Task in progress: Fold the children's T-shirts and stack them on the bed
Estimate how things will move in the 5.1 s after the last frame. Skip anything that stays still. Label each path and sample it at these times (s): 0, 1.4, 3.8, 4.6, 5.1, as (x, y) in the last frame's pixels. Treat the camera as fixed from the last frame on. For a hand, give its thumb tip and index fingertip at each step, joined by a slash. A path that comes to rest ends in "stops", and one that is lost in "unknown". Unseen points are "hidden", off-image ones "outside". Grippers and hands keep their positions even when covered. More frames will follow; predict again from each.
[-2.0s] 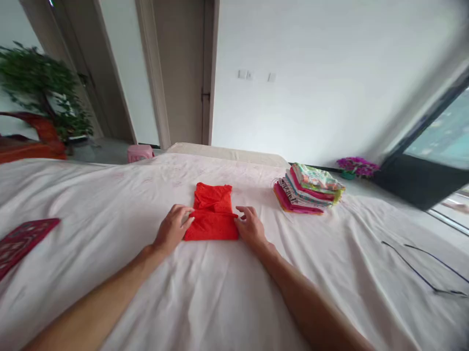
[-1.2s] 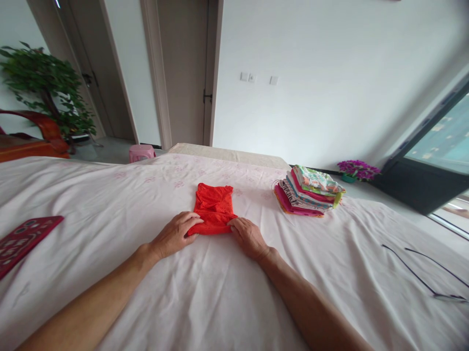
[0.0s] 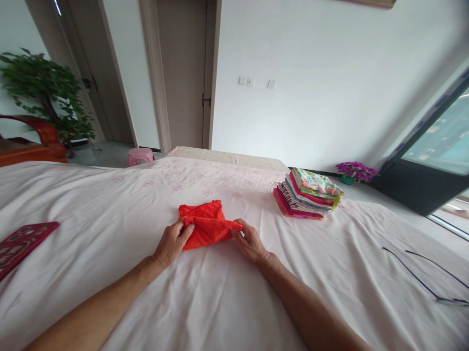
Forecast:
orange-red T-shirt: (207, 225) (201, 212) (268, 197) (322, 172) (317, 177)
left hand: (193, 225)/(192, 232) (203, 212)/(205, 203) (215, 219)/(219, 213) (211, 218)/(214, 214) (211, 218)/(214, 214)
right hand: (234, 228)/(232, 232) (205, 211)/(203, 200) (283, 186)/(274, 190) (336, 168)/(327, 167) unknown

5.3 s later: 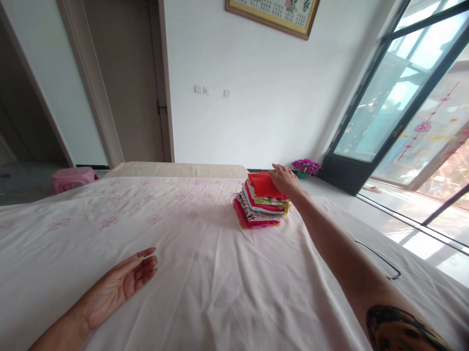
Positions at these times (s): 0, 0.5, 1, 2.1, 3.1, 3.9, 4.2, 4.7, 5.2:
orange-red T-shirt: (265, 185) (255, 187) (263, 190) stops
left hand: (144, 259)/(151, 250) (116, 258)/(117, 247) (121, 262)/(122, 245) (111, 273)/(118, 257) (108, 275)/(117, 259) stops
right hand: (270, 175)/(270, 171) (257, 182)/(254, 176) (203, 258)/(205, 239) (207, 255)/(205, 244) (209, 256)/(206, 243) (260, 172)/(262, 164) (250, 185)/(247, 181) (248, 187)/(247, 181) (253, 195)/(259, 180)

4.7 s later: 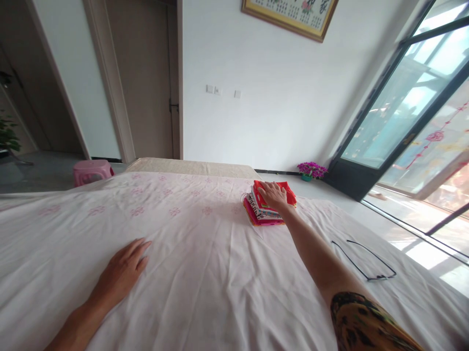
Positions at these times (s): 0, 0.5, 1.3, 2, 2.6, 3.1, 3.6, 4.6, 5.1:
orange-red T-shirt: (276, 193) (278, 191) (197, 269) (201, 257) (188, 258) (171, 245) (47, 246) (43, 249) (43, 249)
white T-shirt with lime trim: (277, 204) (277, 204) (277, 204) (277, 204) (277, 204) (277, 204) (278, 194) (270, 193) (226, 232)
crimson-pink T-shirt: hidden hidden (275, 209) (275, 209) (275, 209) (275, 209) hidden hidden (229, 258)
left hand: (146, 256)/(151, 243) (145, 256)/(150, 243) (144, 256)/(150, 243) (182, 273)/(185, 263) (153, 243)/(152, 234) (146, 245)/(147, 236) (81, 249)/(71, 230) (106, 255)/(113, 245) (106, 256)/(113, 245)
right hand: (261, 189)/(260, 182) (266, 196)/(271, 182) (212, 222)/(212, 222) (215, 229)/(214, 233) (223, 226)/(218, 226) (228, 227)/(223, 214) (263, 212)/(267, 188) (260, 196)/(257, 185) (241, 218)/(237, 207)

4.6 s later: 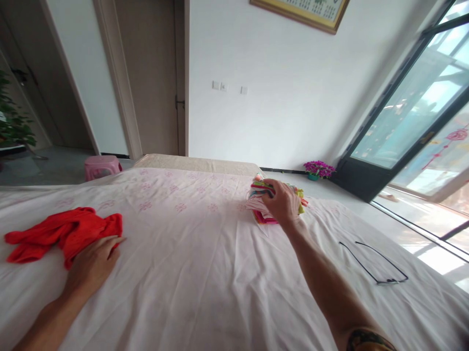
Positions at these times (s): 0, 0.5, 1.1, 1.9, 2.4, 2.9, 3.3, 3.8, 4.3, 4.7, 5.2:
white T-shirt with lime trim: (278, 191) (234, 228) (188, 282) (180, 273) (171, 274) (172, 255) (176, 268) (122, 248) (78, 233) outside outside
white T-shirt with green and orange print: hidden (232, 246) (233, 229) (233, 229) (233, 229) (233, 229) (233, 229) (233, 227) (228, 230) (210, 255) (201, 250)
crimson-pink T-shirt: hidden (235, 255) (254, 238) stops
pink and white striped T-shirt: hidden (264, 211) (259, 223) stops
left hand: (117, 246)/(123, 237) (117, 247)/(123, 237) (115, 247)/(121, 237) (158, 252)/(158, 251) (162, 261)/(160, 252) (140, 246)/(141, 242) (154, 243)/(152, 243) unknown
right hand: (267, 194)/(265, 183) (248, 216)/(243, 205) (207, 259)/(196, 258) (195, 270)/(189, 261) (191, 272)/(191, 267) (211, 244)/(210, 245) (210, 269)/(206, 268) (223, 243)/(222, 228) (236, 214)/(230, 219) (215, 247)/(206, 232) (232, 255)/(215, 244)

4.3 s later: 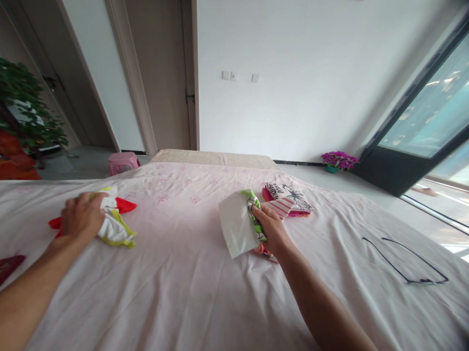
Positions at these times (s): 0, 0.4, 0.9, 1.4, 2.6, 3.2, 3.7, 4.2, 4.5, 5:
white T-shirt with lime trim: (108, 220) (45, 241) stops
white T-shirt with green and orange print: (243, 221) (226, 245) (217, 240) (189, 244) (94, 215) (87, 221) stops
crimson-pink T-shirt: (272, 229) (272, 229) (272, 229) (272, 229) (249, 214) (222, 234) (211, 240) (198, 240) (193, 242) (206, 233)
left hand: (105, 205)/(108, 197) (167, 223)/(169, 216) (189, 225)/(187, 227) (137, 203)/(139, 208) (100, 217)/(69, 199) (215, 250)/(215, 229) (207, 243)/(211, 249) unknown
right hand: (250, 205)/(244, 211) (230, 238)/(220, 223) (247, 246)/(230, 235) (238, 217)/(238, 229) (250, 224)/(245, 219) (231, 221)/(226, 229) (217, 235)/(216, 239) (239, 216)/(237, 213) (221, 244)/(222, 238) (259, 204)/(260, 206)

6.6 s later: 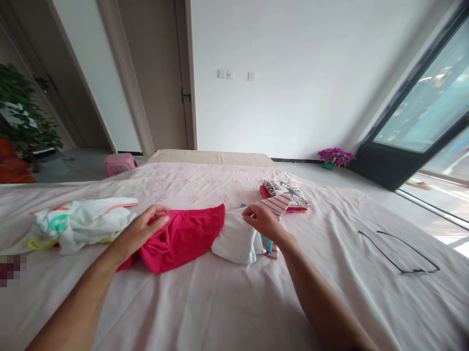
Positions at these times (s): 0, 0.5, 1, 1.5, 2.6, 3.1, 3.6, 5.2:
crimson-pink T-shirt: (178, 237) (151, 219) (81, 204) (74, 215) stops
white T-shirt with red and black print: (237, 239) (238, 232) (212, 233) (214, 232) (200, 223) (206, 232) hidden (124, 203)
teal and orange striped T-shirt: (268, 245) (268, 245) (268, 245) (268, 245) (268, 245) (268, 245) (268, 245) (231, 216)
left hand: (167, 220)/(167, 210) (138, 210)/(134, 202) (105, 205)/(90, 199) (196, 247)/(200, 249) (127, 208)/(132, 209) (187, 246)/(194, 240) unknown
right hand: (246, 217)/(244, 216) (246, 221)/(248, 221) (241, 220)/(233, 212) (239, 231)/(236, 232) (257, 201)/(255, 203) (257, 201)/(257, 205) (262, 210)/(262, 203) (255, 202)/(252, 206)

